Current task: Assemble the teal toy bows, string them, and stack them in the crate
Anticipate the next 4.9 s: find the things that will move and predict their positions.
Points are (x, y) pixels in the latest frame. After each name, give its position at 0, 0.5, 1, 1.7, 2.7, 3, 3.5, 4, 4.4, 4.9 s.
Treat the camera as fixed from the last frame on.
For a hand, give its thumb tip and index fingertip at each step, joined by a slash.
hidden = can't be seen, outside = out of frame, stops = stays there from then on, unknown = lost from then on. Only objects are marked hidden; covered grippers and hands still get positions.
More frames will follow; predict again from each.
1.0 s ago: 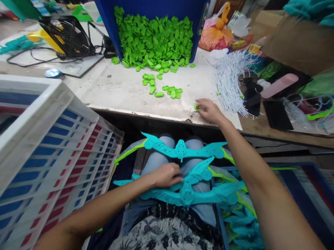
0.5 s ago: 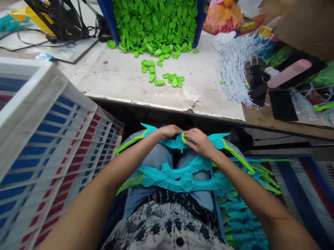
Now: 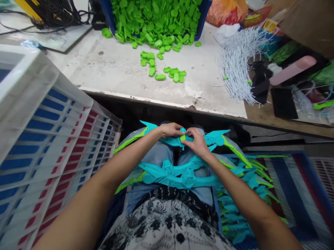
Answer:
teal toy bow with green tips: (181, 139) (183, 138) (188, 135) (186, 136) (186, 138) (186, 138) (186, 136) (187, 136) (192, 137) (184, 136)
small green plastic cap: (183, 138) (183, 137) hidden hidden hidden hidden hidden hidden (189, 133) (186, 133)
small green plastic cap: (181, 79) (181, 79) (181, 79) (201, 89) (187, 137) (186, 141) (185, 141) hidden hidden hidden
left hand: (189, 135)/(184, 135) (185, 136)/(185, 128) (187, 143)/(184, 136) (190, 136)/(187, 131) (192, 127)/(182, 133) (190, 135)/(186, 135) (191, 137)/(184, 134) (192, 140)/(185, 134) (186, 142)/(193, 135) (182, 144)/(194, 137)
right hand: (182, 140)/(184, 132) (186, 155)/(188, 150) (191, 122)/(190, 124) (204, 91)/(205, 98) (188, 142)/(185, 137) (187, 143)/(185, 139) (184, 140)/(189, 128) (184, 142)/(189, 129) (208, 134)/(205, 128) (240, 97)/(240, 95)

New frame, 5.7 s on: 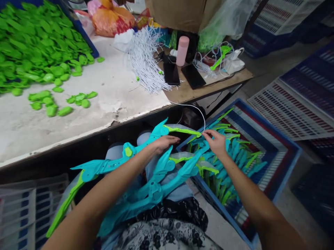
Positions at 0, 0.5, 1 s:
white string: (197, 108) (190, 112) (184, 122)
left hand: (178, 140)/(181, 140) (192, 140)/(194, 139) (191, 144)/(187, 145)
right hand: (203, 133)/(202, 133) (199, 137)/(198, 137) (200, 140)/(202, 130)

